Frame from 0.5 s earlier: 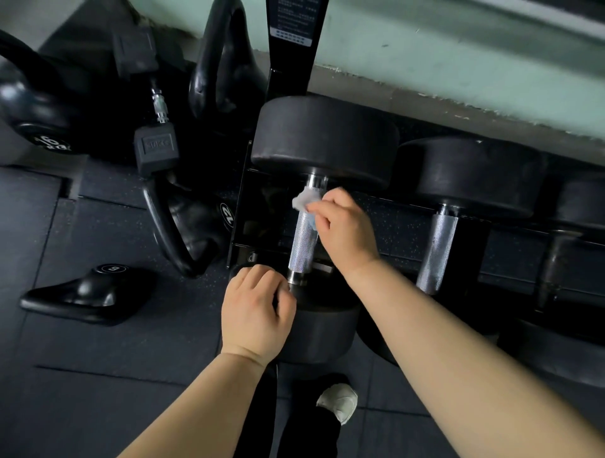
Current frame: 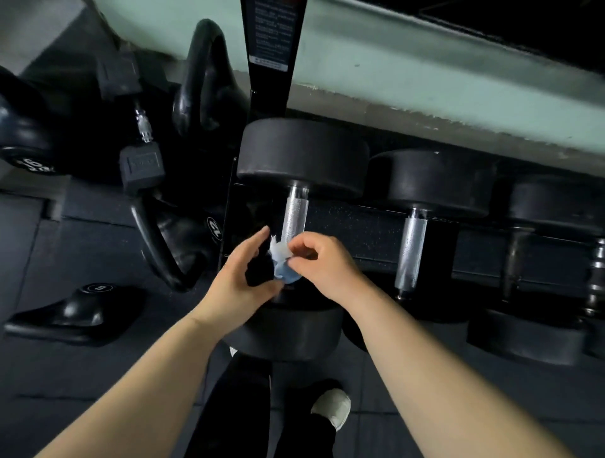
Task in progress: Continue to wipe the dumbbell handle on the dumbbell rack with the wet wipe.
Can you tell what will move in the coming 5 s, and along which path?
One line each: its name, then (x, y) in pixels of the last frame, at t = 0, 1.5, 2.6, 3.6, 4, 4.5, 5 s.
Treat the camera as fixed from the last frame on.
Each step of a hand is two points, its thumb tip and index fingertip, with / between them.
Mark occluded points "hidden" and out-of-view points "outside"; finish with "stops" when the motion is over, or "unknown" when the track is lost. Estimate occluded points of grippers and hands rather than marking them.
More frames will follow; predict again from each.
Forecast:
blue and white wet wipe: (283, 260) (281, 278) (294, 210) (282, 221) (290, 229) (298, 207) (298, 219)
left hand: (281, 280)/(273, 224) (283, 267)/(280, 264) (290, 206)/(289, 206) (289, 212)/(299, 212) (282, 222)/(297, 227) (297, 221)/(309, 206) (287, 222)/(310, 216)
right hand: (289, 259)/(280, 255) (324, 278)/(309, 277) (327, 279)/(311, 284) (324, 279)/(316, 292) (324, 281)/(309, 289) stops

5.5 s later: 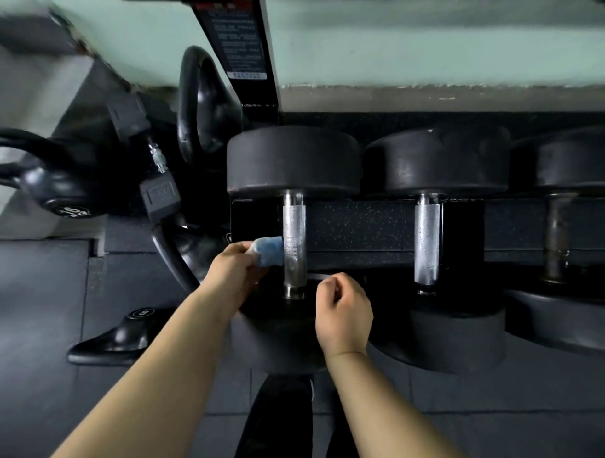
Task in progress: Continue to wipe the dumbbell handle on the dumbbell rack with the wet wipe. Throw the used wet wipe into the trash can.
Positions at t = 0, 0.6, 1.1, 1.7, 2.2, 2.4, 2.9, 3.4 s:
blue and white wet wipe: (268, 251) outside hidden hidden hidden hidden hidden outside
left hand: (260, 255)/(267, 250) (591, 376)/outside unknown
right hand: (329, 280)/(320, 290) (540, 422)/outside unknown

